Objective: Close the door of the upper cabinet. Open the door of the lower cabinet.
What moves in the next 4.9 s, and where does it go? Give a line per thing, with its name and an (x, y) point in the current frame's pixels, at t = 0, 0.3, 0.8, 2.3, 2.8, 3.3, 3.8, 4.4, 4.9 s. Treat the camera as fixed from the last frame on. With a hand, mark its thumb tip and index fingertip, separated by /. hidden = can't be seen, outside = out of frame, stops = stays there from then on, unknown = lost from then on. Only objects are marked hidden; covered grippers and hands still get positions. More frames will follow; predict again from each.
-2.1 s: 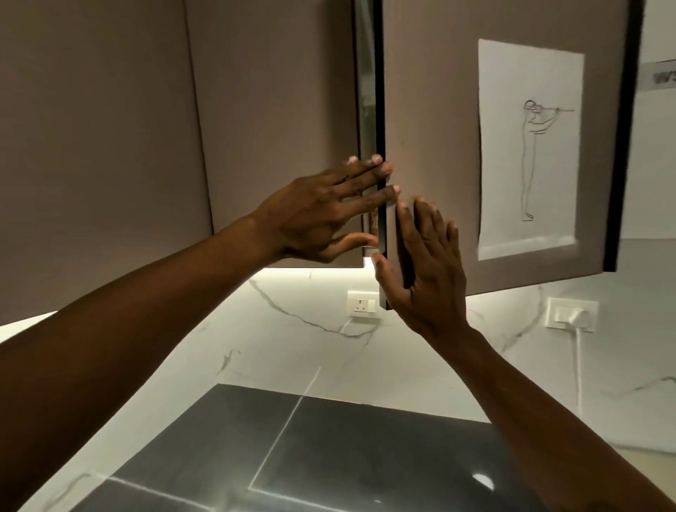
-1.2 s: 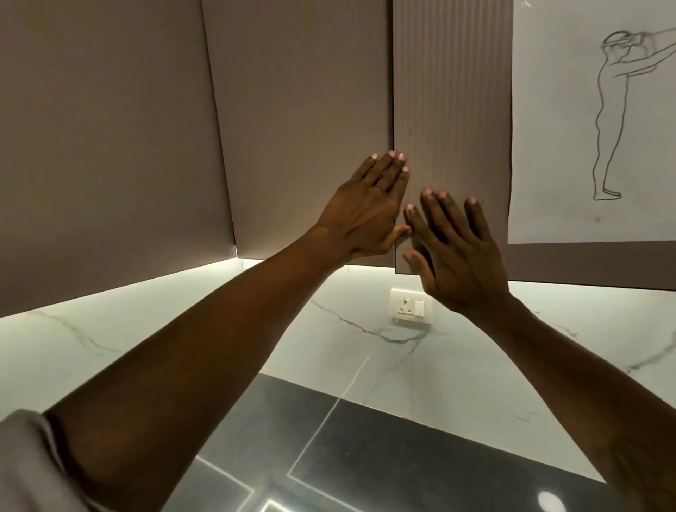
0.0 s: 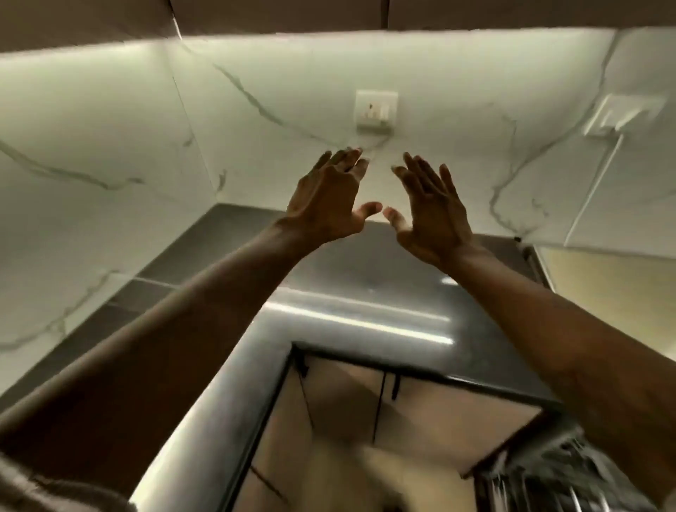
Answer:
brown cabinet door with black handle: (449, 422) (449, 422) (449, 422) (528, 509) outside (581, 510) (551, 489) (507, 491) (507, 491)
left hand: (381, 204)/(362, 152) (387, 326)/(368, 291) (391, 387)/(382, 396) outside outside outside outside outside outside
right hand: (388, 209)/(399, 166) (395, 330)/(405, 297) (401, 405)/(406, 392) outside outside outside outside outside outside

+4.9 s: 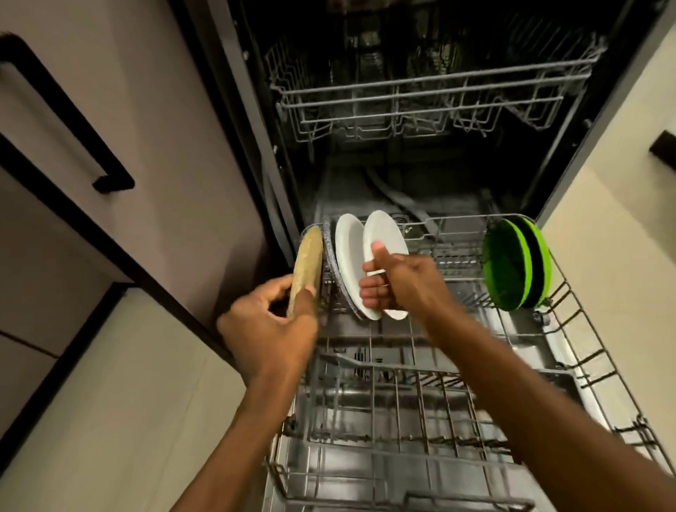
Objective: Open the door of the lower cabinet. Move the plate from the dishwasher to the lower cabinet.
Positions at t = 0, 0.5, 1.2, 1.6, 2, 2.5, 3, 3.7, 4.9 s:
tan speckled plate: (306, 272) (388, 279) (354, 297) (309, 338) (339, 348) (329, 373) (267, 314) (303, 420) hidden
white plate: (387, 248) (387, 248) (387, 248) (379, 252) (407, 232) (386, 303) (339, 358) (371, 401) hidden
white plate: (351, 262) (351, 262) (351, 262) (351, 262) (351, 262) (351, 262) (342, 245) (349, 253) (356, 366)
left hand: (304, 288)/(296, 271) (378, 322)/(398, 310) (288, 301)/(302, 296) (234, 304)/(238, 300) (263, 299)/(275, 307) (279, 281)/(305, 299) (270, 336)/(280, 328) (307, 341)/(310, 318) (284, 335)/(294, 329)
right hand: (376, 245)/(366, 275) (437, 255)/(430, 256) (411, 239)/(404, 266) (358, 275)/(381, 262) (459, 198)/(460, 194) (421, 247)/(426, 254) (326, 257)/(349, 251) (361, 220)/(368, 223) (322, 264)/(353, 278)

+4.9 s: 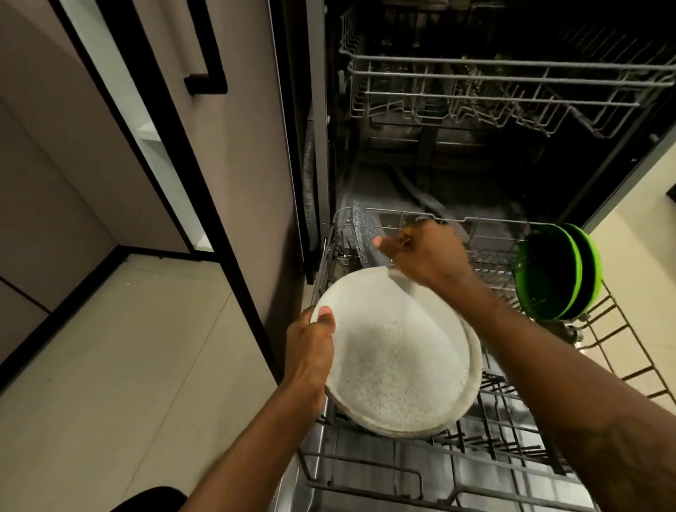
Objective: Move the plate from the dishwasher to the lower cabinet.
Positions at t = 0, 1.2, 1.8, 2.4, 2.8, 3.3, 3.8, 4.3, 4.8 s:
white plate: (396, 350) (390, 336) hidden hidden hidden hidden hidden hidden hidden
dark grey speckled plate: (367, 239) (454, 277) (464, 320) (477, 331) (471, 328) (469, 365) (477, 374) (481, 391) (467, 390)
green leaf-pattern plate: (548, 271) hidden (560, 269) (588, 271) (563, 242) (489, 298) (490, 302) (496, 320) (483, 322)
green leaf-pattern plate: (589, 270) (589, 270) (589, 270) (589, 270) (589, 270) (589, 270) (570, 260) (581, 264) (555, 219)
left hand: (323, 307)/(332, 302) (342, 269)/(356, 280) (392, 288)/(383, 284) (408, 296)/(410, 299) (403, 289)/(407, 294) (410, 291)/(418, 283) (408, 304)/(419, 293) (413, 313)/(423, 302) (405, 315)/(413, 303)
right hand: (373, 237)/(401, 259) (505, 236)/(507, 240) (570, 247)/(581, 252) (608, 236)/(616, 241) (620, 218)/(619, 216) (513, 264)/(521, 263) (588, 259)/(592, 248) (602, 257)/(608, 250) (627, 213)/(632, 193)

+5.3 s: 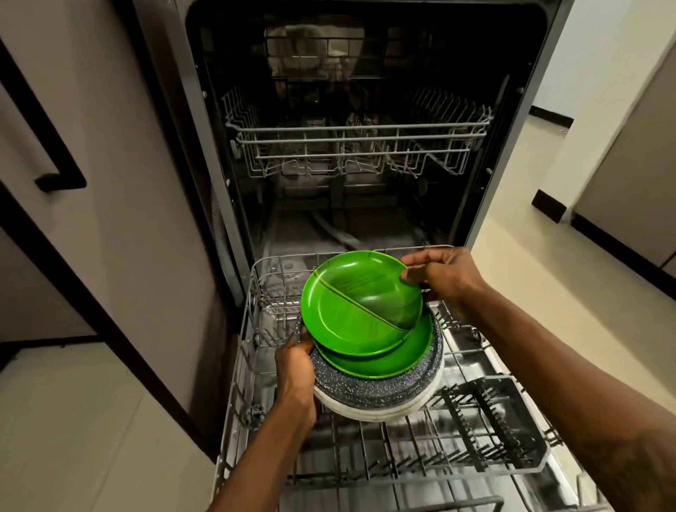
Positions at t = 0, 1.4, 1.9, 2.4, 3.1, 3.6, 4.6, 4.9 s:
dark grey speckled plate: (372, 391) (309, 289) (324, 404) (392, 345) hidden hidden hidden hidden
green leaf-pattern plate: (361, 302) (349, 347) (340, 339) (382, 268) hidden hidden hidden hidden
left hand: (318, 332)/(320, 327) (269, 323)/(293, 328) (259, 324)/(281, 338) (262, 242)/(296, 288) unknown
right hand: (403, 279)/(401, 267) (394, 256)/(381, 288) (385, 268)/(367, 297) (485, 143)/(429, 232) unknown

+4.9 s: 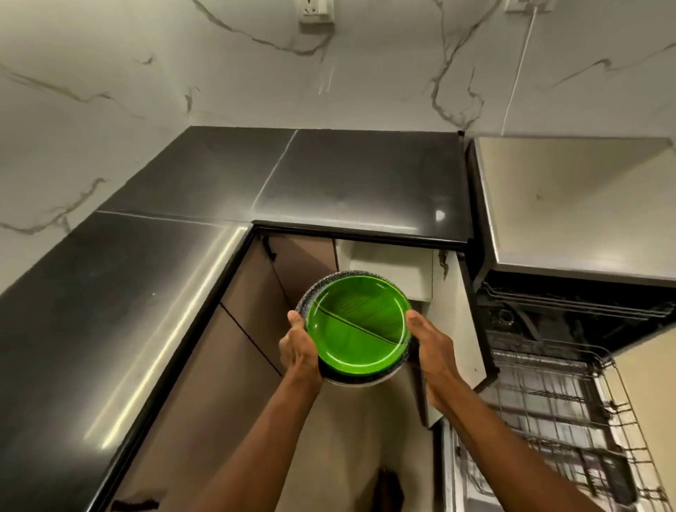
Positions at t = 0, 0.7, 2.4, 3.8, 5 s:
brown cabinet door with black handle: (459, 327) (459, 327) (459, 327) (466, 325) (406, 276)
dark grey speckled plate: (354, 378) (358, 274) (372, 274) (390, 297) hidden
green leaf-pattern plate: (358, 324) (374, 293) (376, 260) (394, 282) hidden
left hand: (292, 314)/(315, 330) (345, 290)/(353, 298) (372, 289)/(374, 289) (465, 409)/(443, 393) (339, 302)/(338, 303)
right hand: (408, 318)/(404, 311) (403, 310)/(403, 306) (381, 286)/(382, 286) (475, 404)/(475, 402) (339, 292)/(341, 293)

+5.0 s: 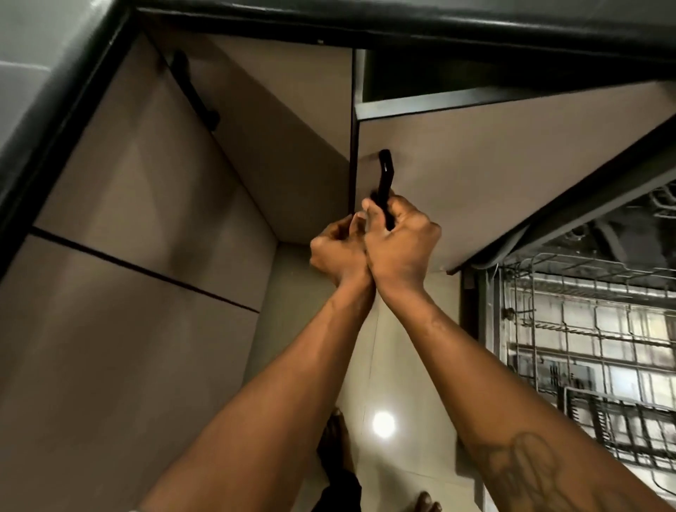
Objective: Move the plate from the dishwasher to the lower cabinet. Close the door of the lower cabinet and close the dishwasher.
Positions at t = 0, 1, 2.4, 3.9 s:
brown cabinet door with black handle: (475, 169) (438, 213) stops
grey wire dish rack: (597, 369) (597, 369) (568, 340) (554, 223)
left hand: (361, 223)/(360, 224) (380, 171)/(380, 185) outside/(670, 484) (655, 308)/(658, 310)
right hand: (371, 202)/(373, 205) (379, 166)/(393, 155) outside outside/(675, 309)

